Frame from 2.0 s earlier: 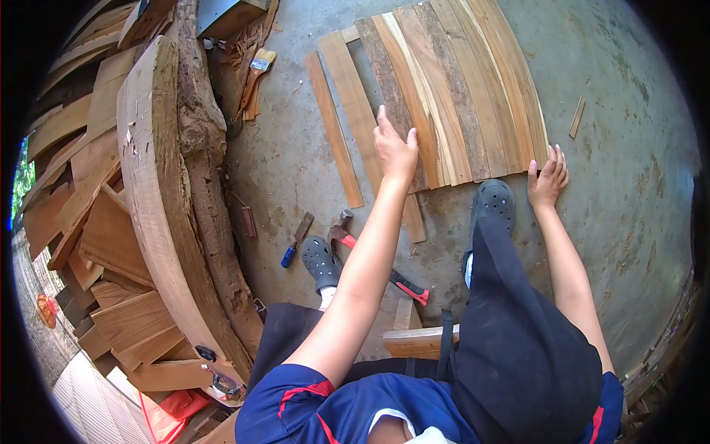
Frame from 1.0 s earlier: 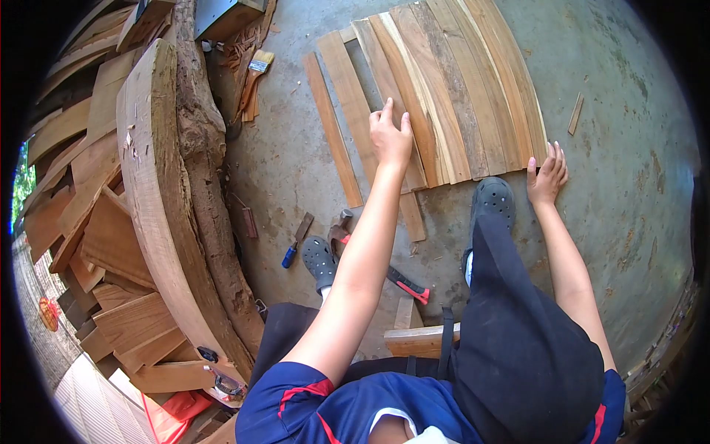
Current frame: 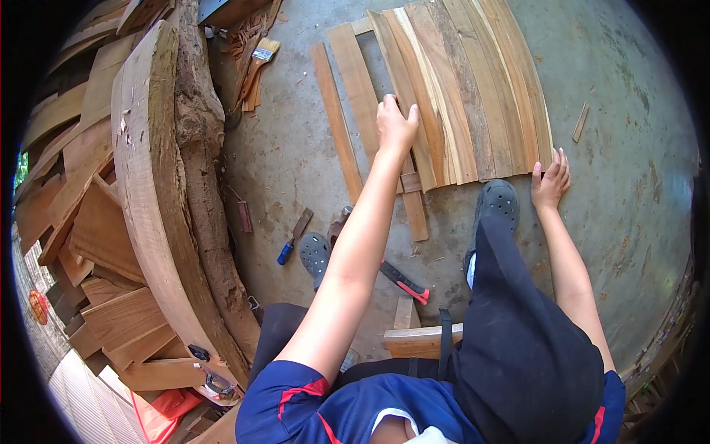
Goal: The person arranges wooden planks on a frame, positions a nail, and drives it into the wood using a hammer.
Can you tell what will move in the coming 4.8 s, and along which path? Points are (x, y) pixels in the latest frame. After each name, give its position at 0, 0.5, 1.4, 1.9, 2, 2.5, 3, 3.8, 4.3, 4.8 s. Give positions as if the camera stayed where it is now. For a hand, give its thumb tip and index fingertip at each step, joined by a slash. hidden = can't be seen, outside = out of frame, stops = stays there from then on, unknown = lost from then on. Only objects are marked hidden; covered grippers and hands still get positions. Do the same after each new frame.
wooden plank with one rough grey-brown face: (403, 94) (393, 101) (404, 117) (405, 117) (405, 117) (410, 119) (402, 93) (385, 94) (400, 89) (400, 89)
left hand: (413, 106)/(393, 97) (341, 115)/(347, 103) (428, 217)/(409, 150) (428, 188)/(406, 137) (429, 186)/(409, 137) (418, 135)/(393, 120) (398, 101)/(387, 96) (397, 97)/(372, 83) (414, 98)/(393, 76) (413, 107)/(401, 82)

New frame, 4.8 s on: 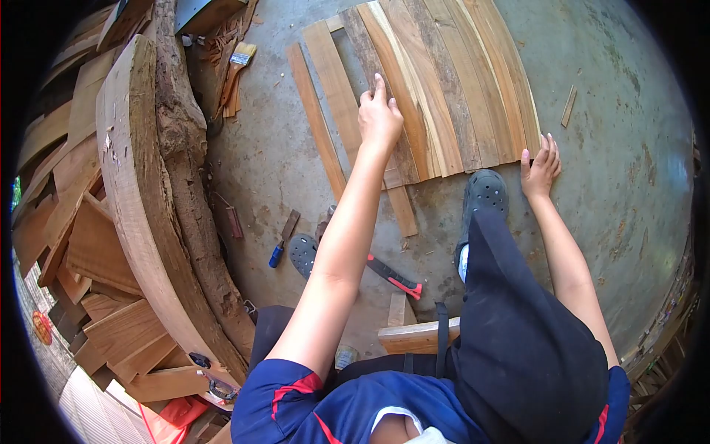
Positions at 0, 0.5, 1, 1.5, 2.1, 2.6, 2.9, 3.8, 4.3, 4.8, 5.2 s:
wooden plank with one rough grey-brown face: (376, 84) (376, 88) (375, 93) (323, 315) stops
left hand: (391, 101)/(378, 76) (393, 103)/(379, 77) (392, 98)/(376, 73) (290, 304)/(277, 274) outside/(286, 413) outside/(282, 434) outside/(272, 431) outside/(279, 433) outside/(275, 422) (323, 411)/(288, 371) outside/(307, 416)

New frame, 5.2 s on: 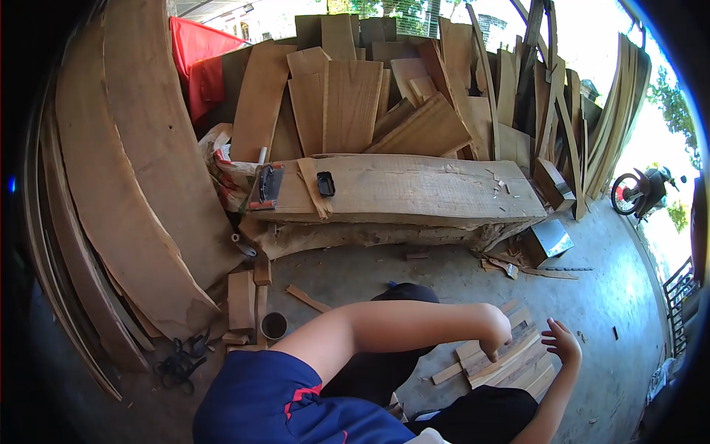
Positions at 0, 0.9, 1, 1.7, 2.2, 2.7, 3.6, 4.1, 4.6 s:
right hand: (550, 320)/(548, 323) (540, 301)/(536, 302) (541, 302)/(539, 303) unknown

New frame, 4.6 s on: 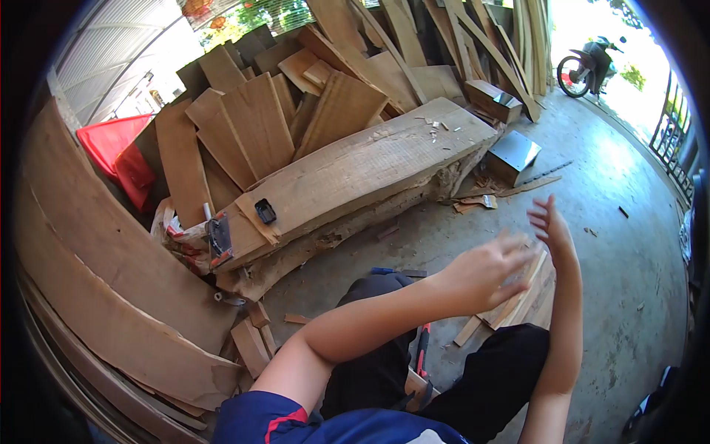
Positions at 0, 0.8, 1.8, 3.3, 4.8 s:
wooden plank with one rough grey-brown face: (517, 271) (517, 271) (517, 271) (517, 271) (509, 255)
wide smooth tan wooden plank: (498, 261) (498, 261) (498, 261) (498, 261) (478, 261)
left hand: (530, 291)/(537, 250) (522, 205)/(533, 171) (499, 191)/(503, 212) (460, 298)/(458, 307) (455, 284)/(460, 269)
right hand: (551, 197)/(533, 204) (537, 187)/(507, 176) (515, 189)/(523, 156) (543, 377)/(541, 378) (469, 295)/(480, 279)

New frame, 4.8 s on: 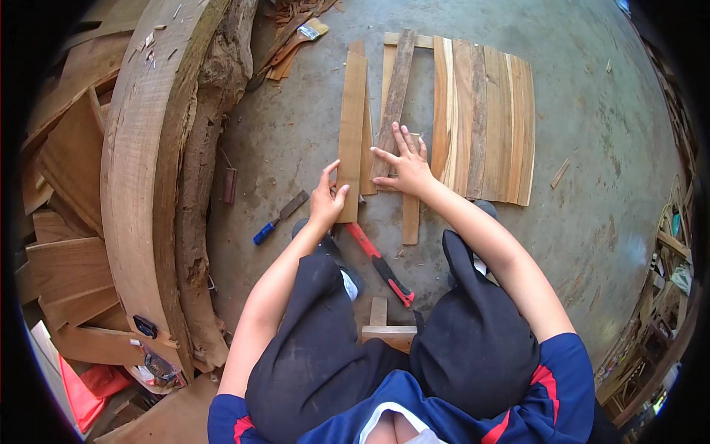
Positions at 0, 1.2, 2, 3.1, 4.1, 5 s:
wooden plank with one rough grey-brown face: (394, 105) (338, 113) (331, 111) (331, 111) (409, 106) (427, 111)
wide smooth tan wooden plank: (352, 135) (315, 134) (305, 129) stops
left hand: (347, 188)/(337, 163) (323, 175)/(311, 163) (327, 171)/(310, 155) (342, 165)/(319, 152) (408, 169)/(391, 151) (413, 175)/(414, 144)
right hand: (377, 183)/(375, 149) (362, 205)/(345, 179) (377, 170)/(374, 164) (379, 290)/(344, 286) (409, 175)/(411, 174) (416, 185)/(432, 172)

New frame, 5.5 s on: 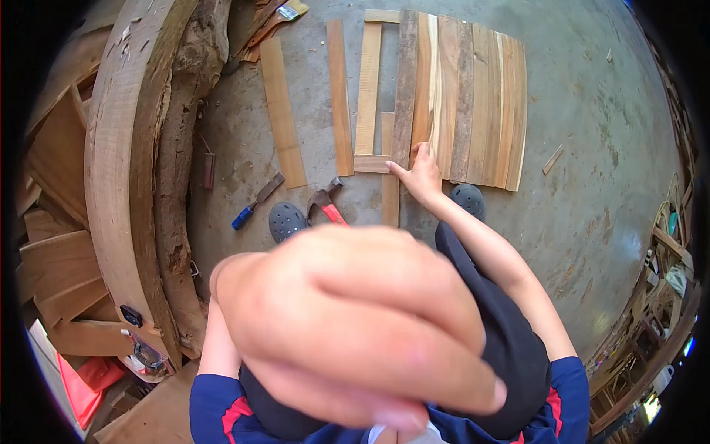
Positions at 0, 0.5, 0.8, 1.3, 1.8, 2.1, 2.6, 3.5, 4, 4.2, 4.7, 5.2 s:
wide smooth tan wooden plank: (282, 111) (282, 111) (282, 111) (282, 111) (282, 111) (282, 111) (282, 111) (282, 111) (285, 110) (337, 87) (383, 86) (383, 87)
left hand: (410, 437)/(462, 396) outside outside outside (337, 139)/(356, 119) (340, 175)/(343, 167) (349, 189)/(348, 183) (318, 167)/(309, 168) (303, 156)/(290, 155) (338, 142)/(339, 141) (369, 138)/(368, 119) (347, 136)/(326, 125)
right hand: (391, 164)/(418, 151) (393, 165)/(416, 149) (391, 165)/(415, 150) (393, 165)/(415, 148) (395, 164)/(418, 130) (396, 168)/(411, 130) (399, 168)/(412, 129) (408, 150)/(410, 130) stops

